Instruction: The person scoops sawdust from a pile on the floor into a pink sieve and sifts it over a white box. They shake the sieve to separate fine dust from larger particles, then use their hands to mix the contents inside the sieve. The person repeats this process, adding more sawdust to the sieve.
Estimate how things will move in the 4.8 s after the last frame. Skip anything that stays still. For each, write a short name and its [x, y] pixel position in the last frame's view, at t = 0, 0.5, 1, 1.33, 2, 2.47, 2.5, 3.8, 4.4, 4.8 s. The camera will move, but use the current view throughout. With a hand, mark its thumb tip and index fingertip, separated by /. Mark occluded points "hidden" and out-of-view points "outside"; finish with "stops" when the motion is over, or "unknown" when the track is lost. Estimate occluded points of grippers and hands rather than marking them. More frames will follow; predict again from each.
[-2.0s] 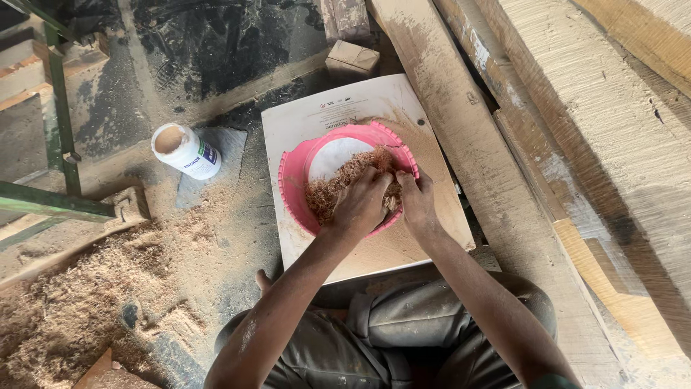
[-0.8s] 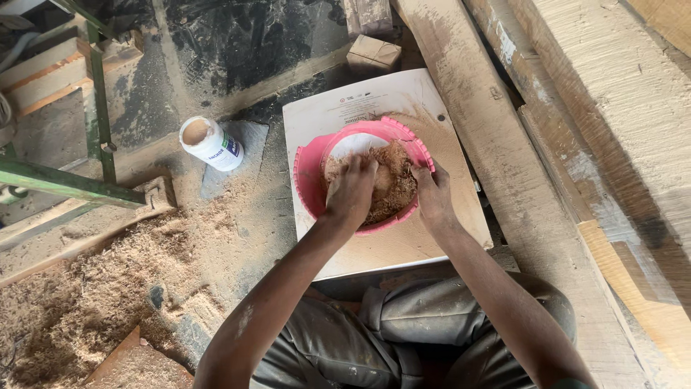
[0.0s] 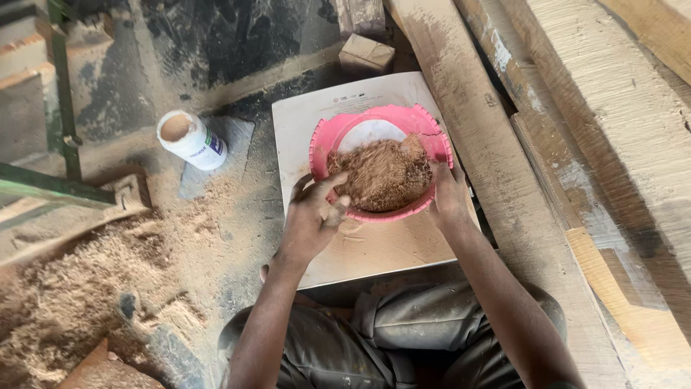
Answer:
pink plastic sieve: [380, 163] [386, 163] [394, 164] [385, 175] [377, 182] [379, 183] [376, 184] [386, 170] [380, 179] [367, 185]
left hand: [347, 204]/[343, 173] [295, 192]/[286, 160] [265, 176]/[256, 161] [265, 179]/[256, 167] [265, 179]/[253, 168] [266, 180]/[253, 169] [267, 180]/[254, 169] [265, 182]/[256, 172] [272, 183]/[255, 171] [401, 220]/[383, 163]
right hand: [435, 163]/[426, 155] [435, 163]/[426, 158] [444, 170]/[441, 162] [436, 171]/[432, 159] [425, 177]/[426, 170] [430, 176]/[429, 168] [426, 177]/[427, 170] [436, 172]/[439, 162] [431, 176]/[430, 171] [425, 182]/[428, 177]

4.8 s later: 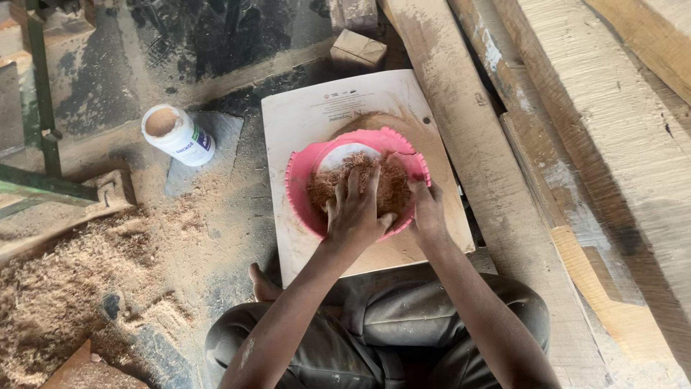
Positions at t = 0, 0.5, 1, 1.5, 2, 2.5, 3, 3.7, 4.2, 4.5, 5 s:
pink plastic sieve: [357, 184] [350, 181] [353, 181] [358, 181] [361, 180] [365, 181] [363, 186] [358, 191] [356, 206] [359, 206] [361, 212]
left hand: [392, 219]/[374, 162] [376, 197]/[380, 171] [367, 226]/[387, 200] [347, 198]/[357, 186] [307, 181]/[275, 154] [296, 189]/[316, 177] [297, 193]/[306, 186] [292, 187]/[299, 180] [292, 192]/[296, 183] [291, 189]/[301, 181] [299, 190]/[303, 187]
right hand: [415, 181]/[418, 176] [411, 180]/[415, 174] [411, 177]/[404, 169] [424, 173]/[419, 167] [425, 176]/[431, 171] [435, 188]/[420, 163] [410, 191]/[434, 162] [418, 194]/[421, 165] [424, 182]/[413, 170] [420, 178]/[409, 171] [407, 187]/[407, 163]

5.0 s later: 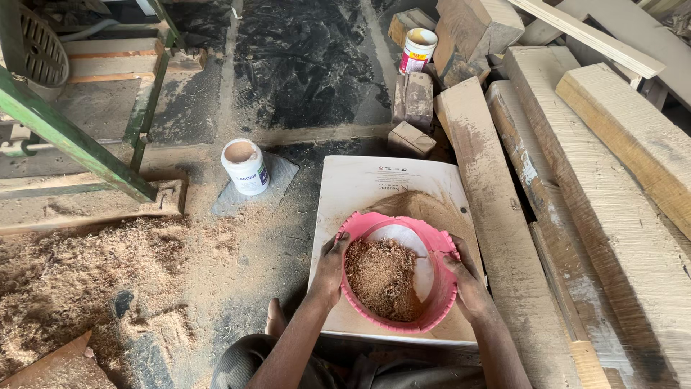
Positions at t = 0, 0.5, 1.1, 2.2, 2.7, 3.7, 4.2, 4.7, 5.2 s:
pink plastic sieve: [396, 271] [396, 270] [426, 235] [418, 239] [427, 230] [440, 221] [434, 227] [434, 231] [417, 234]
left hand: [347, 237]/[345, 236] [345, 235]/[345, 233] [329, 228]/[341, 220] [316, 229]/[325, 222] [316, 230]/[326, 223] [315, 230]/[322, 223] [316, 231]/[325, 223] [319, 231]/[327, 224] [324, 231]/[333, 224]
right hand: [446, 258]/[446, 238] [448, 254]/[442, 243] [476, 253]/[468, 242] [464, 259]/[455, 247] [470, 257]/[462, 247] [473, 258]/[474, 246] [471, 258]/[468, 246] [472, 263]/[472, 251] [463, 260]/[455, 245]

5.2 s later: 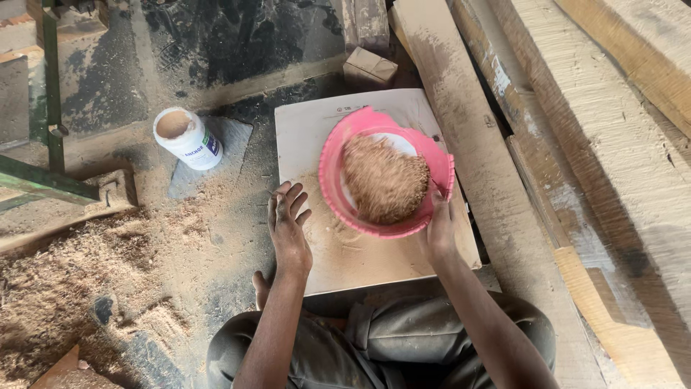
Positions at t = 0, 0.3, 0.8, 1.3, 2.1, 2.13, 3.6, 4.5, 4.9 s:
pink plastic sieve: [384, 173] [395, 161] [399, 158] [397, 161] [390, 168] [393, 163] [366, 180] [370, 188] [391, 171]
left hand: [278, 194]/[289, 183] [277, 197]/[286, 185] [279, 200]/[289, 189] [279, 199]/[288, 188] [285, 198]/[290, 187] [287, 198]/[290, 186] [373, 193]/[378, 164] [378, 214]/[392, 196] [380, 196]/[381, 172]
right hand: [435, 190]/[428, 175] [440, 185]/[441, 166] [447, 180]/[431, 175] [440, 184]/[445, 172] [434, 190]/[440, 173] [431, 191]/[438, 175] [418, 198]/[417, 179] [424, 195]/[418, 177] [446, 184]/[444, 172]

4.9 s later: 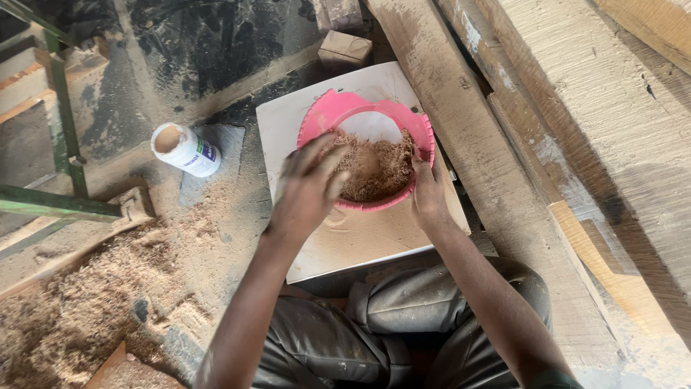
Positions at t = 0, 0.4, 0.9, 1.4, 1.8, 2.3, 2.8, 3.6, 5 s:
pink plastic sieve: [365, 151] [376, 144] [382, 136] [381, 139] [365, 161] [361, 168] [358, 167] [360, 177] [366, 165]
left hand: [344, 177]/[341, 153] [273, 199]/[267, 182] [256, 196]/[249, 182] [259, 196]/[251, 182] [264, 196]/[253, 183] [264, 196]/[255, 183] [264, 198]/[256, 183] [261, 196]/[257, 182] [256, 197]/[261, 184]
right hand: [418, 156]/[422, 144] [426, 160]/[426, 147] [429, 156]/[434, 139] [422, 160]/[424, 144] [407, 170]/[412, 150] [406, 176]/[416, 156] [400, 174]/[395, 154] [405, 172]/[406, 157] [405, 175]/[420, 148]

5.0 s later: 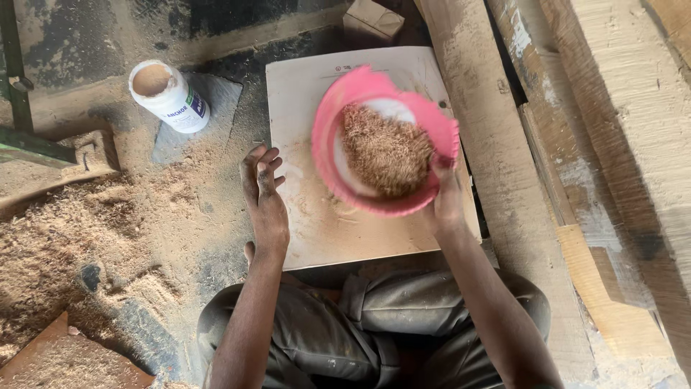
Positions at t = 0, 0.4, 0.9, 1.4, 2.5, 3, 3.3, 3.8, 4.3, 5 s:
pink plastic sieve: [384, 142] [401, 117] [361, 172] [345, 187] [377, 160] [378, 158] [390, 138] [409, 123] [411, 120] [398, 146]
left hand: [260, 160]/[263, 145] [261, 161]/[264, 146] [297, 163]/[303, 152] [289, 170]/[295, 159] [262, 159]/[265, 144] [260, 160]/[261, 146] [258, 160]/[259, 146] [259, 164]/[259, 150] [258, 161]/[260, 149] [269, 170]/[266, 156]
right hand: [432, 161]/[444, 133] [449, 147]/[441, 127] [420, 169]/[423, 137] [387, 187]/[394, 141] [422, 165]/[419, 133] [421, 166]/[423, 136] [434, 158]/[433, 133] [448, 153]/[442, 143] [451, 153]/[451, 122] [444, 159]/[443, 137]

